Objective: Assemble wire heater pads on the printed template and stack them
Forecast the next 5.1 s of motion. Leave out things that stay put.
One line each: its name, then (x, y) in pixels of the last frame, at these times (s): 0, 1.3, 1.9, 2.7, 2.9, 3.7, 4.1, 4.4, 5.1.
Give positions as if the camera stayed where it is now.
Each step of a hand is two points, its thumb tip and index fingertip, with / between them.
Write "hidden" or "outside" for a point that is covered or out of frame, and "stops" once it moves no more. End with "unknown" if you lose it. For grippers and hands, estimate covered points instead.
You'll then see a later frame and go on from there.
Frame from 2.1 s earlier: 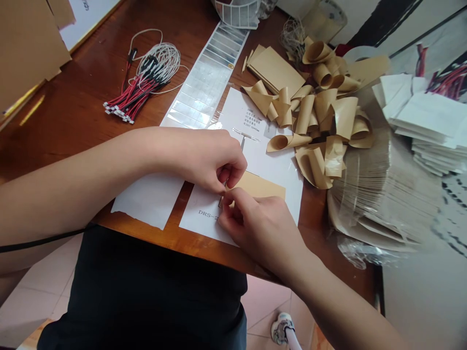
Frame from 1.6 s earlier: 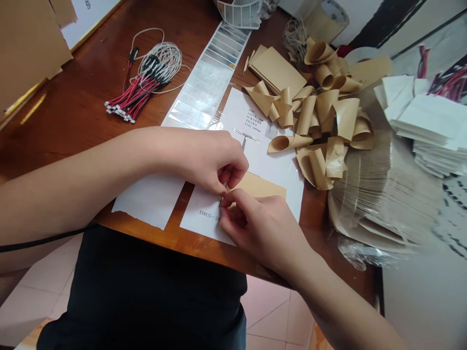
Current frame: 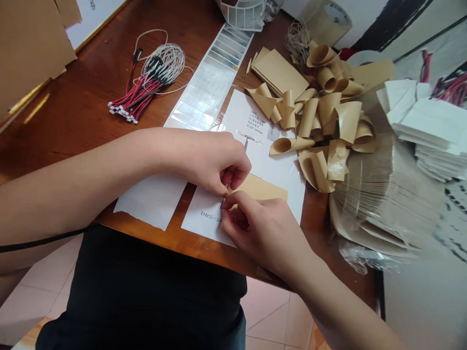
brown backing paper sheet: (258, 192) (259, 191) (259, 192) (259, 192) (258, 191) (263, 189) (261, 190) (260, 187) (249, 188)
left hand: (219, 188)/(224, 192) (220, 183)/(225, 189) (221, 186)/(224, 191) (221, 185)/(224, 190) (220, 186)/(225, 191) (222, 200)/(229, 193) (223, 203)/(230, 193) (225, 206)/(232, 191) (220, 200)/(233, 187)
right hand: (230, 210)/(227, 211) (236, 204)/(232, 207) (235, 208)/(231, 213) (235, 207)/(232, 212) (236, 207)/(233, 211) (237, 207)/(234, 208) (232, 210)/(231, 213) (231, 204)/(231, 215) (244, 203)/(250, 209)

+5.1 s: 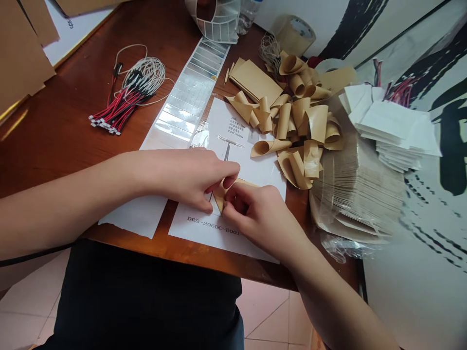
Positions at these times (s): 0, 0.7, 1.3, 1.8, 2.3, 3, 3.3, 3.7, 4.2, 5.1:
brown backing paper sheet: (232, 192) (266, 204) outside (262, 209) (266, 199) (291, 195) (267, 201) (261, 204) (274, 213) (262, 222)
left hand: (206, 205)/(218, 191) (204, 205)/(206, 197) (202, 209)/(203, 206) (267, 221)/(273, 189) (273, 199)/(256, 189) (263, 184)/(261, 189) (255, 178)/(250, 185) (245, 178)/(243, 185) (262, 218)/(264, 198) (107, 109)/(102, 79)
right hand: (229, 206)/(234, 212) (285, 222)/(286, 229) (424, 278)/(431, 286) (278, 218)/(284, 233) (301, 205)/(288, 193) (323, 204)/(299, 194) (279, 220)/(253, 211) (267, 229)/(243, 218) (277, 260)/(259, 260) (227, 190)/(265, 214)

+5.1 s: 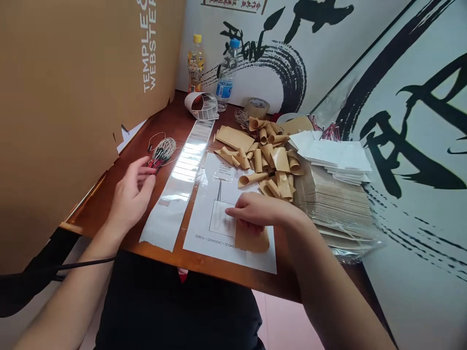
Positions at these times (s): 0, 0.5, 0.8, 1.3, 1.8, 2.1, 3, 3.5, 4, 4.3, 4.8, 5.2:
bundle of red and white wires: (160, 156) (160, 156) (160, 156) (160, 156) (160, 156) (160, 156) (160, 156) (157, 157) (152, 159) (152, 156) (152, 150) (153, 149)
left hand: (152, 173)/(149, 159) (145, 178)/(143, 173) (142, 174)/(138, 172) (147, 180)/(144, 177) (165, 148)/(162, 147) (157, 138)/(155, 140) (142, 176)/(137, 178) unknown
right hand: (223, 212)/(249, 225) (221, 191)/(240, 206) (222, 191)/(236, 208) (221, 193)/(234, 209) stops

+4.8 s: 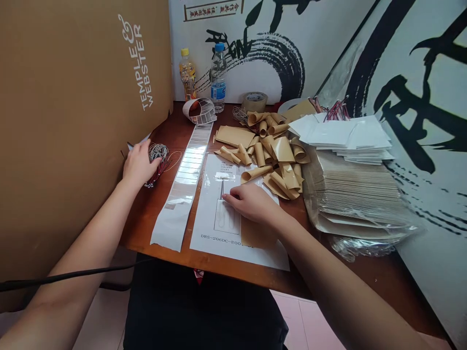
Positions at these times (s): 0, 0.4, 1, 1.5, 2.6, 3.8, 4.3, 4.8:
single heater wire with red leads: hidden (151, 155) (151, 139) (153, 120) (227, 178) (227, 175) (230, 161) (230, 194)
left hand: (160, 158)/(152, 145) (157, 160)/(158, 160) (150, 138)/(150, 139) (160, 109)/(154, 115) (227, 167)/(222, 171) (221, 162)/(219, 168) (220, 172)/(220, 163) (219, 167)/(220, 168)
right hand: (225, 194)/(237, 208) (226, 195)/(237, 208) (225, 194)/(237, 208) (224, 190)/(238, 207) (233, 175)/(250, 181) (243, 160)/(240, 169) (250, 154)/(248, 160) (232, 171)/(221, 183)

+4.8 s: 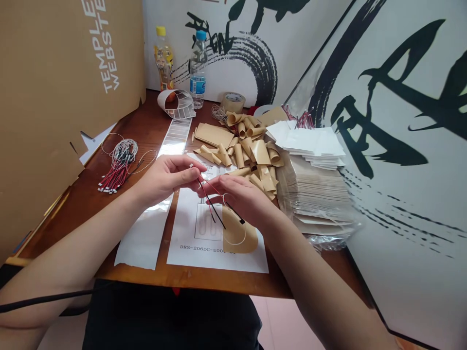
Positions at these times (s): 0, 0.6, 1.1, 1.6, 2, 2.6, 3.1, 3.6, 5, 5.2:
single heater wire with red leads: (216, 202) (210, 193) (209, 194) (209, 198) (210, 197) (208, 194) (205, 191) (206, 186) stops
left hand: (205, 172)/(204, 171) (198, 167)/(199, 167) (201, 167)/(198, 170) (197, 164)/(194, 172) (199, 166)/(197, 170) (210, 180)/(207, 177) (209, 176)/(205, 174) (201, 168)/(199, 166) stops
right hand: (218, 175)/(204, 188) (218, 184)/(213, 196) (213, 187)/(212, 195) (210, 185)/(206, 194) (210, 190)/(207, 195) (205, 192)/(211, 194) (212, 184)/(208, 189) (216, 194)/(208, 205) (202, 194)/(212, 195) (201, 193)/(211, 197)

